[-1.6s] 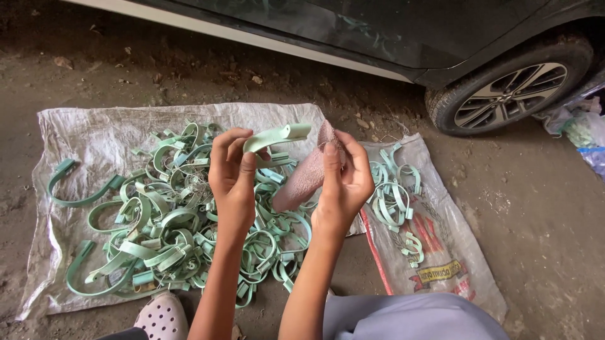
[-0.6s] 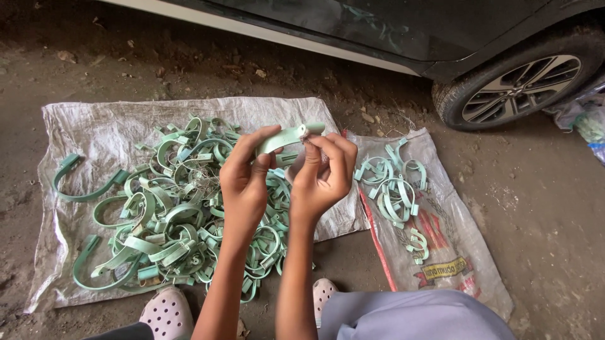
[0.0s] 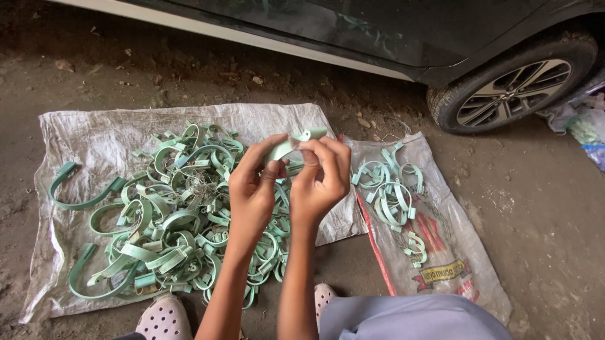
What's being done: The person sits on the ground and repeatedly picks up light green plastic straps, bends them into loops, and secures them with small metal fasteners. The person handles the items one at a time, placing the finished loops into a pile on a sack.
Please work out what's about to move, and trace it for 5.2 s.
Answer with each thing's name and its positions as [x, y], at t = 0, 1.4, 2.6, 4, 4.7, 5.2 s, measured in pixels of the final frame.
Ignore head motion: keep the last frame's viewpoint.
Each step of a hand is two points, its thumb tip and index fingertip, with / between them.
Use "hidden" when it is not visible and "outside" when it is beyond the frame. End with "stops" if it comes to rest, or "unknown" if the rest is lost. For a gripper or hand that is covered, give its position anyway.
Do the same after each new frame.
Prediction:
light green plastic pipe clamp: [282, 149] [284, 163] [247, 136] [249, 147] [266, 148] [270, 150]
pink cloth rag: [307, 156] [365, 181] [310, 181] [281, 179] [293, 172] [293, 183]
left hand: [275, 158]/[285, 136] [284, 167]/[301, 152] [251, 144]/[254, 130] [255, 152]/[250, 135] [254, 141]/[260, 126] [276, 162]/[281, 136]
right hand: [320, 141]/[317, 145] [403, 174]/[411, 159] [329, 146]/[332, 144] [311, 129]/[311, 133] [314, 143]/[313, 145] [309, 150]/[307, 155]

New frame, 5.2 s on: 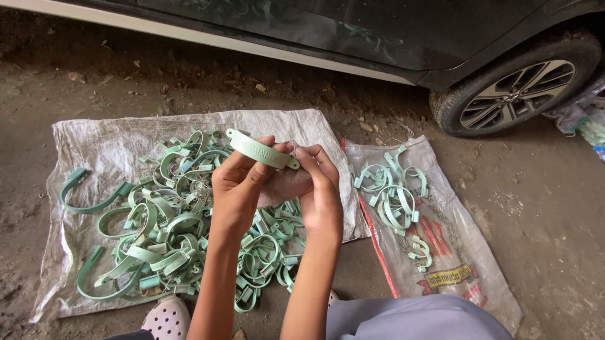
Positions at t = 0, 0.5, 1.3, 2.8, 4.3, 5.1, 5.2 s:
light green plastic pipe clamp: [261, 152] [249, 143] [251, 139] [273, 149] [266, 163] [227, 134] [266, 110]
pink cloth rag: [286, 184] [302, 178] [267, 171] [289, 164] [303, 188] [277, 186] [291, 186]
left hand: [266, 163]/[272, 139] [247, 149]/[263, 136] [255, 151]/[265, 151] [281, 174]/[291, 185] [266, 164]/[288, 157] [259, 163]/[262, 127] [271, 167]/[268, 124]
right hand: [301, 152]/[299, 157] [304, 156]/[305, 158] [259, 153]/[260, 160] [289, 147]/[287, 154] [307, 175]/[314, 172] [285, 157]/[286, 159] [308, 152]/[311, 150]

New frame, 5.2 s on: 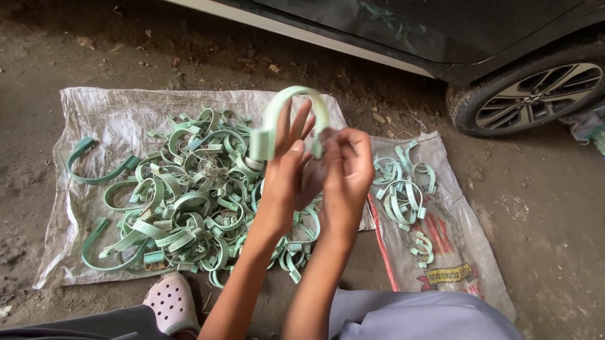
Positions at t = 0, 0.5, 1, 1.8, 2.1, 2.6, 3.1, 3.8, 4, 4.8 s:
light green plastic pipe clamp: [293, 92] [294, 102] [268, 96] [301, 115] [323, 122] [313, 119] [304, 117] [300, 123] [303, 123] [318, 122]
pink cloth rag: [312, 175] [304, 195] [335, 173] [297, 157] [319, 153] [301, 197] [309, 150] [330, 148] [320, 142] [301, 207]
left hand: [296, 152]/[293, 107] [279, 161]/[270, 86] [232, 137]/[243, 81] [240, 150]/[271, 111] [253, 175]/[276, 131] [268, 170]/[280, 121] [292, 174]/[289, 116] [345, 190]/[321, 119] [339, 185]/[311, 112] [343, 192]/[308, 110]
right hand: [333, 140]/[336, 138] [326, 147]/[328, 139] [358, 142]/[360, 136] [275, 130]/[274, 127] [302, 128]/[304, 128] [296, 145]/[295, 139] [309, 180]/[298, 129] [321, 145]/[330, 122] [320, 152]/[310, 129] [315, 153]/[310, 155]

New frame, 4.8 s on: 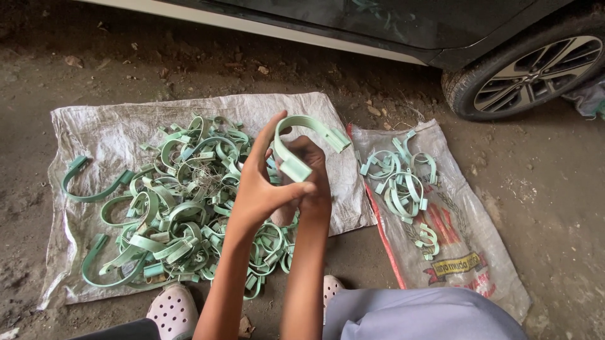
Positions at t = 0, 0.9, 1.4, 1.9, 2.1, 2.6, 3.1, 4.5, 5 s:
light green plastic pipe clamp: [291, 122] [261, 133] [251, 130] [262, 128] [268, 129] [268, 116] [278, 120] [284, 122] [279, 120]
pink cloth rag: [285, 210] [301, 138] [317, 138] [327, 162] [329, 163] [320, 200] [292, 162] [291, 161] [274, 178]
left hand: [321, 192]/[281, 110] [322, 172]/[254, 113] [316, 167]/[244, 113] [186, 152]/[257, 108] [195, 152]/[265, 110] [213, 149]/[242, 109] [224, 154]/[255, 115] [241, 162]/[266, 118] [233, 159]/[257, 120]
right hand: [294, 154]/[290, 156] [312, 149]/[306, 123] [316, 130]/[318, 126] [369, 135]/[368, 137] [364, 134]/[365, 131] [290, 182]/[289, 180] [268, 140]/[266, 142] [268, 144]/[262, 146] [262, 151]/[262, 144]

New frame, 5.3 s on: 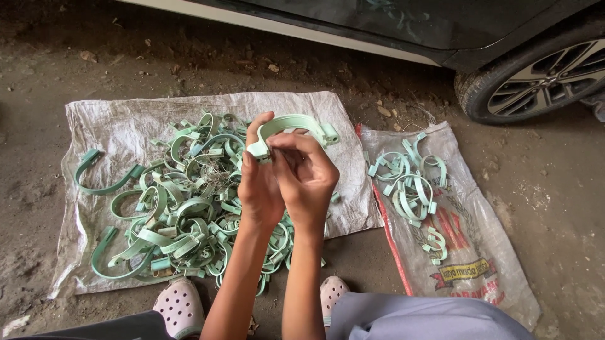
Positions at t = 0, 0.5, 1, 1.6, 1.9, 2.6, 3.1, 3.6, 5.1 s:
pink cloth rag: [288, 162] [285, 164] [269, 164] [269, 170] [272, 167] [274, 168] [273, 174] [276, 178] [277, 182]
right hand: [267, 149]/[272, 148] [266, 150]/[278, 160] [266, 148]/[285, 168] [268, 150]/[291, 178] [273, 146]/[291, 161] [271, 146]/[269, 142] [271, 150]/[270, 148] [275, 151]/[283, 145] [266, 154]/[280, 167]

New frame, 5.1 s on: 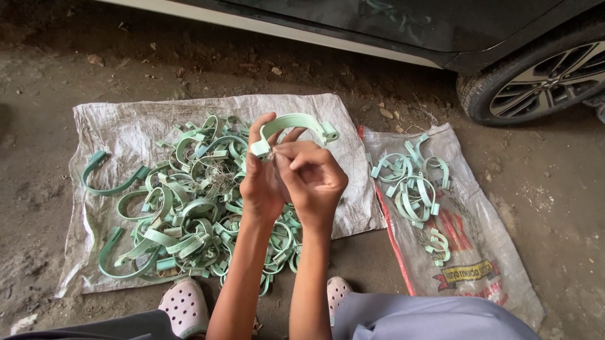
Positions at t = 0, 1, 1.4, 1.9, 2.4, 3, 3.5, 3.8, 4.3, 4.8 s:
light green plastic pipe clamp: [291, 120] [296, 118] [287, 116] [277, 131] [318, 142] [302, 133] [304, 135] [303, 134] [298, 134] [277, 125]
pink cloth rag: [282, 179] [286, 179] [299, 183] [315, 168] [313, 161] [322, 195] [317, 159] [308, 158] [304, 161] [279, 167]
left hand: [246, 157]/[270, 117] [252, 155]/[269, 118] [251, 150]/[265, 118] [288, 139]/[255, 120] [299, 138]/[310, 115] [276, 142]/[278, 125] [289, 147]/[283, 129] [290, 148]/[281, 130] [284, 149]/[277, 131] [252, 142]/[256, 131]
right hand: [272, 152]/[285, 164] [279, 147]/[293, 160] [300, 151]/[319, 165] [345, 132]/[359, 137] [339, 137]/[346, 139] [324, 141]/[334, 145] [304, 147]/[309, 148] [298, 146]/[301, 145] [287, 141]/[286, 140] [283, 144]/[277, 143]

